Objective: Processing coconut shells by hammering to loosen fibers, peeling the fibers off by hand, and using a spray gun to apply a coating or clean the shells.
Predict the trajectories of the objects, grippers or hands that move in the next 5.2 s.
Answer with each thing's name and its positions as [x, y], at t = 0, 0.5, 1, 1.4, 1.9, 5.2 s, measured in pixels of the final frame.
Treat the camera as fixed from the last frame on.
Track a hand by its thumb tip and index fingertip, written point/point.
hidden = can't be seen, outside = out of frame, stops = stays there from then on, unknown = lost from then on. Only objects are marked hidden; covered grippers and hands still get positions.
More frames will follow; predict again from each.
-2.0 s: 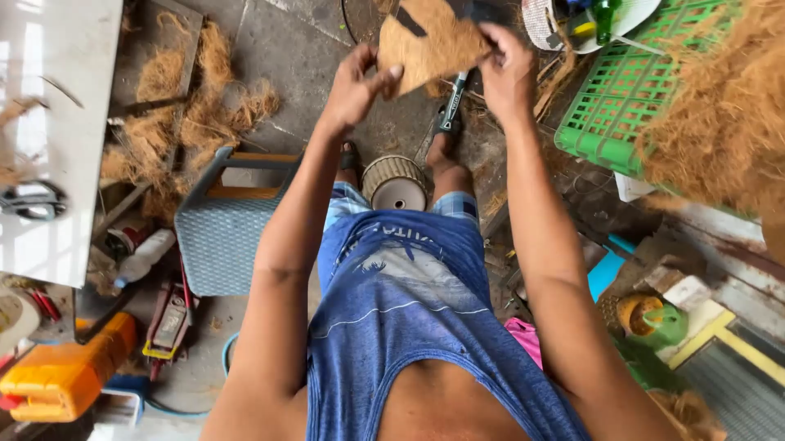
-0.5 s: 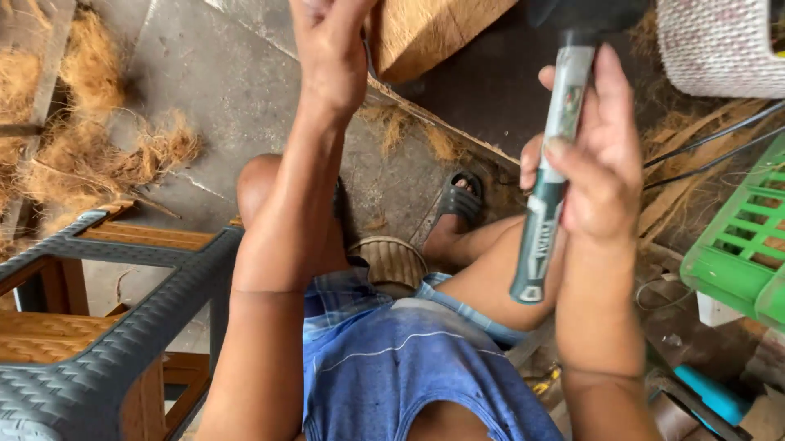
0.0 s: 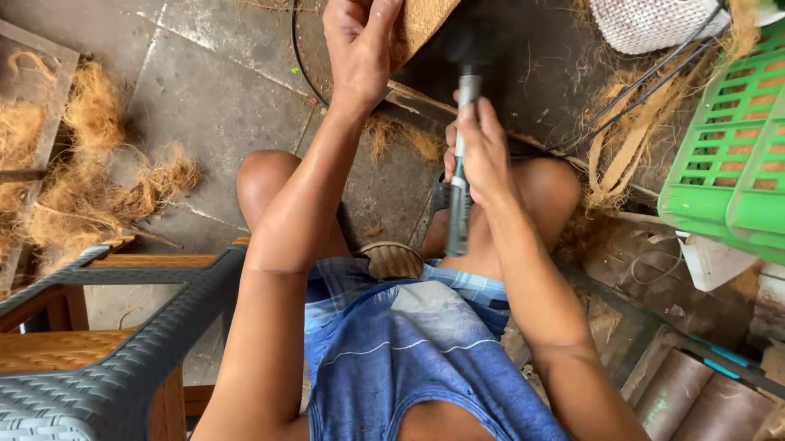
curved coconut fiber shell piece: [421, 22] [409, 29] [401, 24] [399, 30] [401, 28] hidden
rubber mallet with green and gray handle: [466, 129] [452, 101] [461, 55] [462, 58] [451, 70] [508, 101]
left hand: outside/[376, 31] outside/[373, 42] outside/[345, 23] [354, 23]/[333, 44] [300, 100]/[286, 108] unknown
right hand: [462, 107]/[451, 96] [449, 101]/[469, 52] [468, 58]/[476, 8] [469, 69]/[474, 10] [454, 71]/[456, 24] [513, 105]/[519, 62]

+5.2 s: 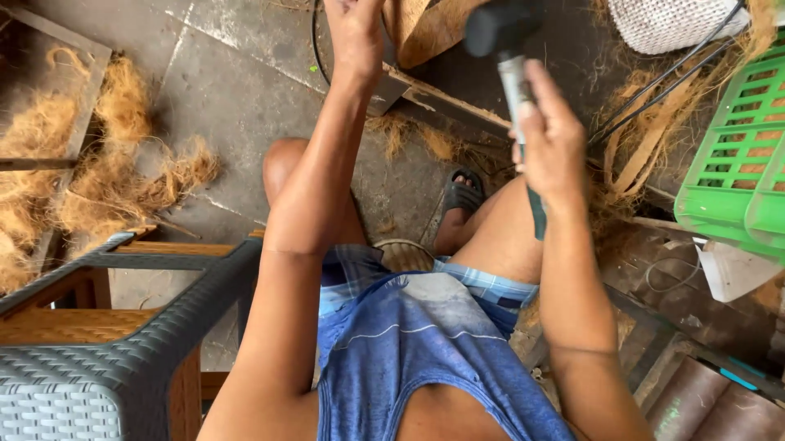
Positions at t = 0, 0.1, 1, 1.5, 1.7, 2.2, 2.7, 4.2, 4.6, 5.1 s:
curved coconut fiber shell piece: hidden hidden [438, 70] [459, 54] [499, 33] [511, 38] stops
rubber mallet with green and gray handle: [519, 104] [547, 97] [565, 101] stops
tuft of loose coconut fiber: hidden hidden hidden hidden hidden hidden hidden [665, 112] [645, 121] [657, 112]
right hand: [523, 108]/[530, 67] [545, 104]/[563, 66] [462, 99]/[462, 92] [469, 106]/[467, 84] [492, 118]/[505, 83] [628, 181]/[634, 170] [667, 139]/[683, 117] [668, 131]/[679, 117] [653, 131]/[672, 128] [662, 132]/[677, 119]

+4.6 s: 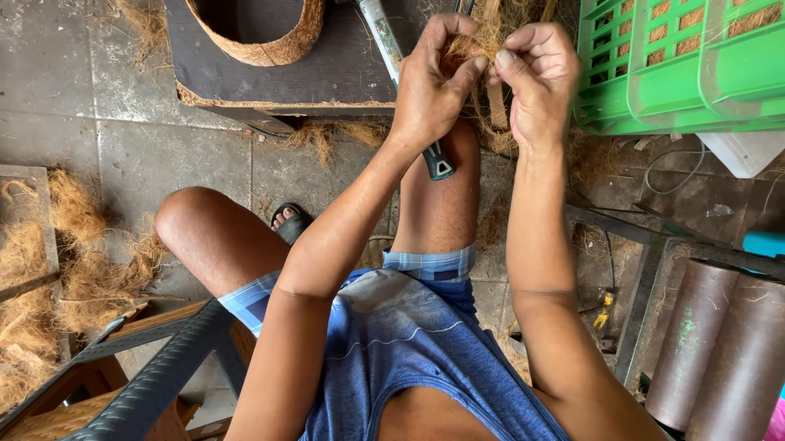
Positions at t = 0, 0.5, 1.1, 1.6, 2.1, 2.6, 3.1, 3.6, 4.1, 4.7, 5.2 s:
tuft of loose coconut fiber: [478, 47] [483, 33] [506, 39] [494, 36] [477, 25] [467, 29] [469, 29] [516, 30] [607, 11] [441, 84] [326, 82]
left hand: [482, 58]/[475, 31] [471, 50]/[458, 27] [502, 52]/[499, 40] [480, 43]/[481, 55] [455, 26]/[456, 41] [450, 43]/[446, 16] [433, 28]/[434, 32] [479, 72]/[485, 25] [478, 54]/outside [431, 89]/[417, 63] [324, 104]/[288, 57]
right hand: [495, 53]/[511, 42] [501, 51]/[510, 31] [509, 41]/[520, 39] [488, 52]/[499, 37] [520, 28]/[527, 18] [531, 67]/[539, 43] [513, 72]/[521, 10] [538, 17]/[536, 6] outside [459, 73]/[465, 60] [351, 95]/[356, 80]

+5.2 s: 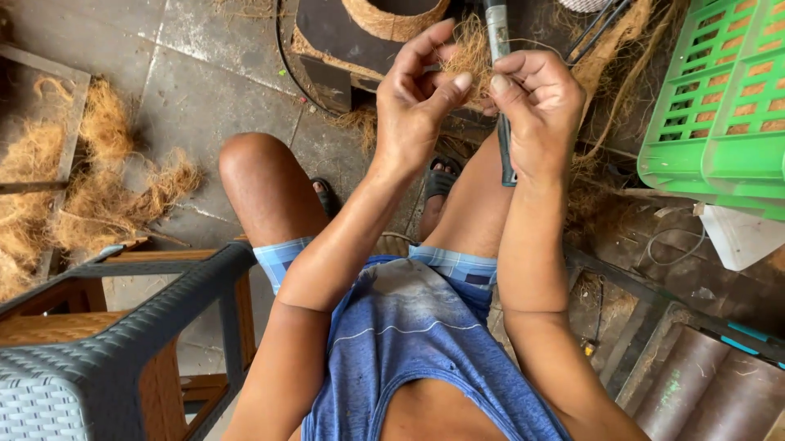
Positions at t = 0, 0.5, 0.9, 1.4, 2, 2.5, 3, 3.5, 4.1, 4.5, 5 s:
curved coconut fiber shell piece: [395, 17] [395, 17] [395, 17] [395, 17] [395, 17] outside [379, 1] [370, 6] [367, 10] [377, 6] [383, 16]
tuft of loose coconut fiber: [472, 59] [444, 58] [462, 58] [428, 67] [412, 54] [434, 13] outside [394, 13] [393, 18] outside [402, 17]
left hand: [464, 78]/[446, 27] [434, 66]/[432, 53] [459, 78]/[455, 64] [420, 88]/[415, 75] [379, 59]/[374, 22] [403, 9]/[401, 14] [358, 2]/outside [369, 7]/[384, 34] [362, 5]/[383, 29] [386, 25]/[388, 1] [380, 21]/[397, 38]
right hand: [490, 77]/[499, 66] [579, 58]/[584, 43] [663, 81]/[683, 63] [441, 87]/[438, 82] [427, 64]/[425, 55] [451, 29]/[448, 27] outside outside [425, 8]/outside [402, 11]/[428, 7] [442, 5]/outside

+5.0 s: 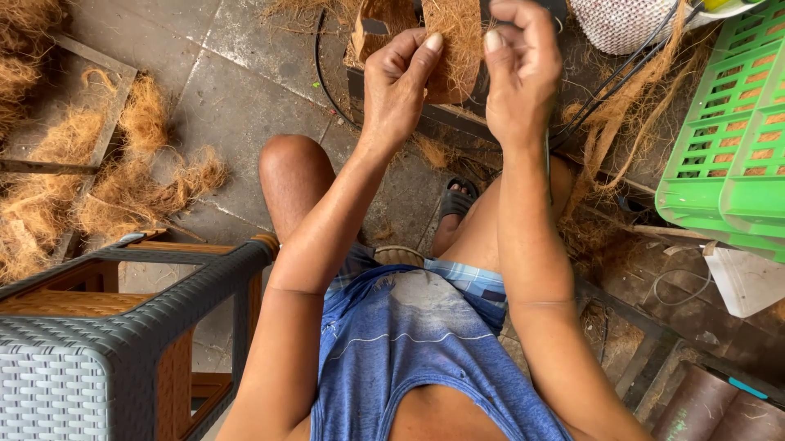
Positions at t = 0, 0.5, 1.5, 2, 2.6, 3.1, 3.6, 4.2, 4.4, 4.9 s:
curved coconut fiber shell piece: [439, 37] [440, 34] [434, 51] [435, 53] [437, 51] [439, 51] stops
tuft of loose coconut fiber: [456, 39] [460, 26] [461, 57] [463, 57] [456, 51] [455, 50] [458, 51] [453, 48] [459, 48] [460, 63]
left hand: [438, 41]/[448, 57] [445, 43]/[452, 69] [449, 42]/[433, 76] [452, 42]/[439, 75] [485, 74]/[466, 24] [474, 67]/[453, 24] [468, 69]/[466, 45] [455, 56]/[463, 32] [447, 52]/[469, 56] [439, 53]/[435, 69]
right hand: [492, 33]/[499, 10] [466, 46]/[467, 48] [482, 58]/[490, 50] [485, 55]/[490, 53] [473, 49]/[475, 48] [596, 21]/[601, 5] [487, 51]/[485, 53] [532, 47]/[537, 30] [462, 65]/[470, 61] [462, 63]/[473, 47]

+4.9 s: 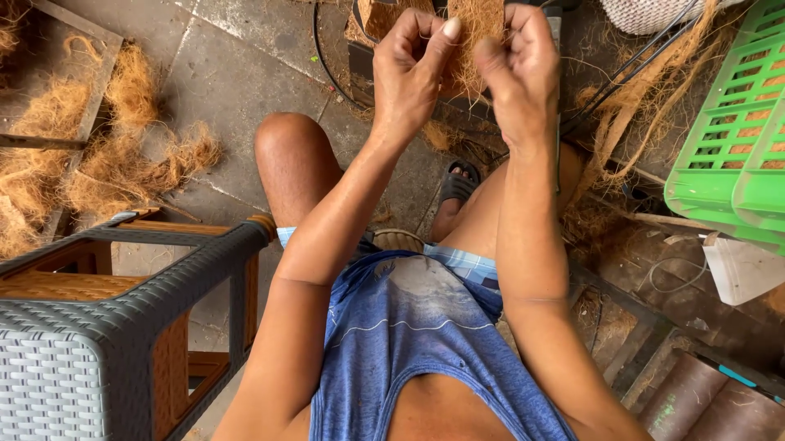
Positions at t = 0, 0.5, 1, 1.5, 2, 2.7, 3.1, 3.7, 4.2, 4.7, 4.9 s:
curved coconut fiber shell piece: [456, 31] [457, 33] [458, 35] [463, 31] [460, 26] [449, 28] [451, 26] [449, 10] outside outside outside
tuft of loose coconut fiber: [475, 39] [472, 28] [470, 33] [476, 26] [479, 22] [465, 20] [468, 18] [469, 2] outside outside outside
left hand: [453, 27]/[447, 46] [450, 29]/[448, 41] [450, 32]/[459, 53] [470, 61]/[454, 65] [454, 56]/[451, 43] [449, 45]/[445, 78] [449, 39]/[442, 74] [449, 18]/[455, 49] outside unknown
right hand: [478, 40]/[489, 21] [458, 53]/[473, 0] [485, 35]/[493, 63] [491, 21]/[495, 54] [471, 53]/[499, 63] [491, 48]/[499, 80] [510, 39]/[488, 48] [476, 96]/[522, 3] outside outside outside

